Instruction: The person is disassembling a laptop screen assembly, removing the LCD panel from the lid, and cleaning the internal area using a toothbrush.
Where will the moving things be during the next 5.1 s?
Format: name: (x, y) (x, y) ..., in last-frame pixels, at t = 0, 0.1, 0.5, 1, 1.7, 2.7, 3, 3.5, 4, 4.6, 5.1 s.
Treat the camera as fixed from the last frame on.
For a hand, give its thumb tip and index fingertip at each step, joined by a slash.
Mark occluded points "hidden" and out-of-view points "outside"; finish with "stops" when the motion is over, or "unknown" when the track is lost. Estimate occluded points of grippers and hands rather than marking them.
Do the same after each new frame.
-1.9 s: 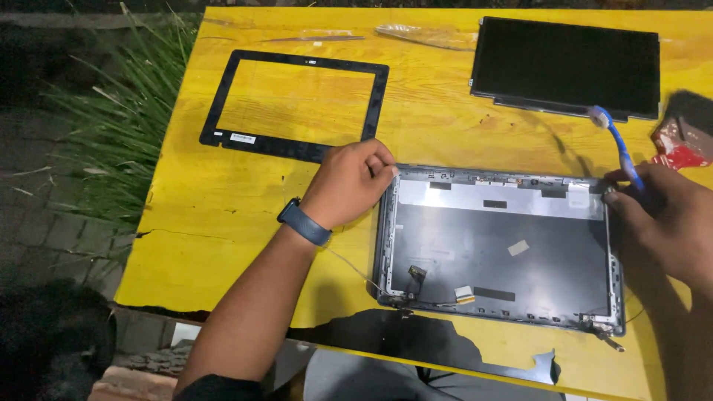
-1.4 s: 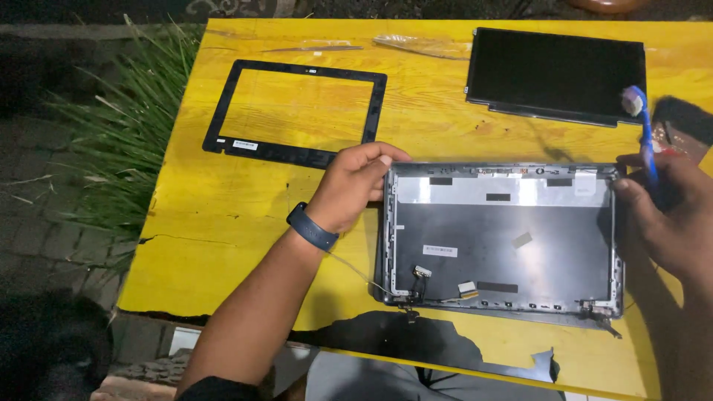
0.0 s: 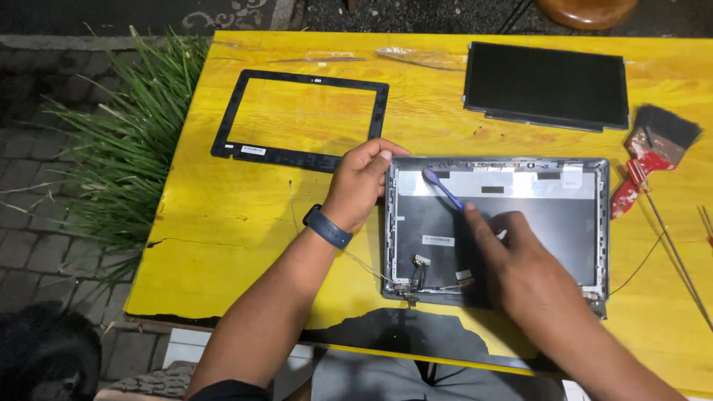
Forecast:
blue toothbrush: (461, 206) (480, 194) (453, 211) (442, 228) (441, 230) (444, 249) (443, 243) (454, 253) (461, 276) (446, 234) (447, 192)
right hand: (501, 268)/(471, 204) (512, 259)/(484, 193) (480, 267)/(454, 207) (480, 274)/(439, 226) (475, 268)/(446, 225) (468, 273)/(442, 251) (473, 272)/(443, 240) (491, 272)/(448, 253) (513, 278)/(461, 273) (471, 272)/(443, 231) (494, 237)/(454, 187)

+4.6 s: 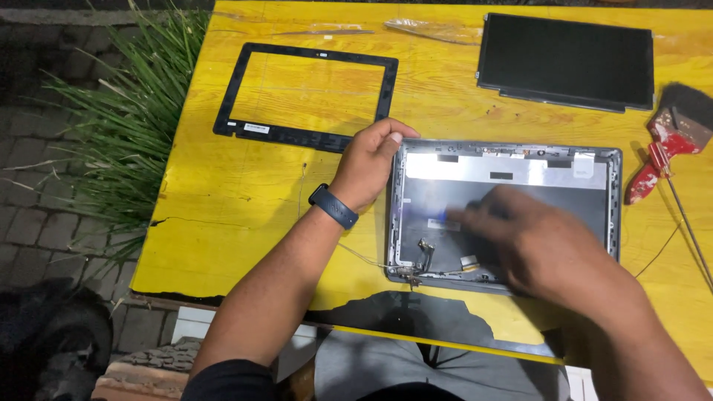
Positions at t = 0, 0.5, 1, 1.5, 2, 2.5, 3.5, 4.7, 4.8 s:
gray laptop lid with hinges and cables: (504, 216) (504, 216) (505, 215) (504, 214) (501, 214) (497, 212) (517, 200) (497, 192) (497, 187)
blue toothbrush: (452, 216) (455, 172) (461, 173) (466, 174) (492, 188) (695, 206) (651, 261) (637, 227) (637, 227)
left hand: (398, 134)/(415, 138) (397, 136)/(416, 137) (402, 135)/(417, 140) (402, 130)/(416, 139) (397, 133)/(413, 138) (395, 133)/(411, 137) (385, 118)/(403, 123) (368, 115)/(385, 117) (368, 116)/(384, 117)
right hand: (477, 255)/(450, 213) (503, 220)/(462, 167) (507, 223)/(464, 173) (506, 224)/(471, 169) (518, 252)/(497, 187) (695, 260)/outside (652, 282)/(676, 258) (637, 265)/(624, 242) (630, 264)/(627, 234)

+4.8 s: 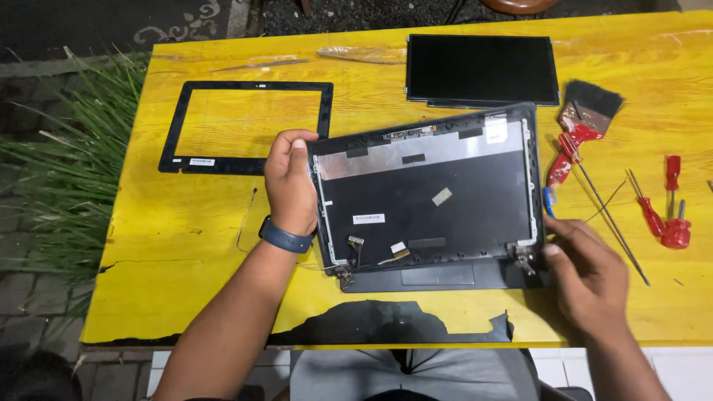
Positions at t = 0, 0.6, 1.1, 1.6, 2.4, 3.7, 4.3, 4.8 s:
gray laptop lid with hinges and cables: (424, 192) (442, 188) (446, 192) (451, 193) (450, 204) (447, 227) stops
blue toothbrush: (550, 212) (550, 212) (550, 212) (550, 212) (550, 212) (550, 212) (583, 243) (527, 237)
left hand: (298, 141)/(314, 140) (325, 147)/(329, 129) (356, 238)/(354, 227) (365, 282)/(362, 269) (366, 289)/(364, 280) (376, 292)/(366, 284) (371, 292)/(365, 285) (369, 289)/(365, 282)
right hand: (550, 247)/(545, 220) (551, 244)/(551, 226) (559, 242)/(559, 224) (558, 240)/(560, 225) (558, 247)/(556, 234) (624, 249)/(623, 241) (581, 252)/(595, 248) unknown

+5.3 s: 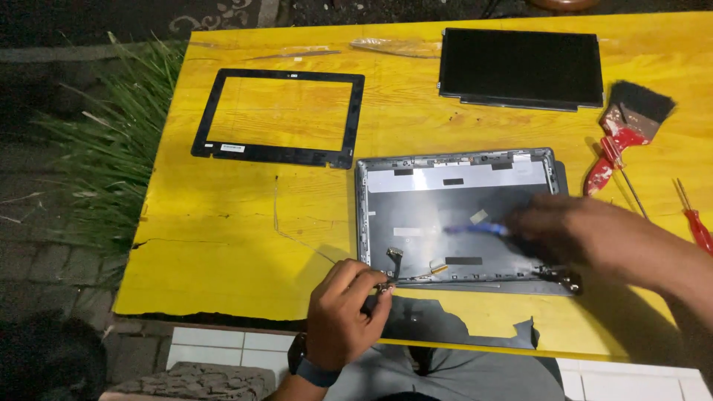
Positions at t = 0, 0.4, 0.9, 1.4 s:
blue toothbrush: (499, 229) (491, 204) (512, 188) (547, 205)
right hand: (537, 239)/(502, 222) (529, 222)/(495, 201) (549, 229)/(515, 197) (581, 229)/(558, 199)

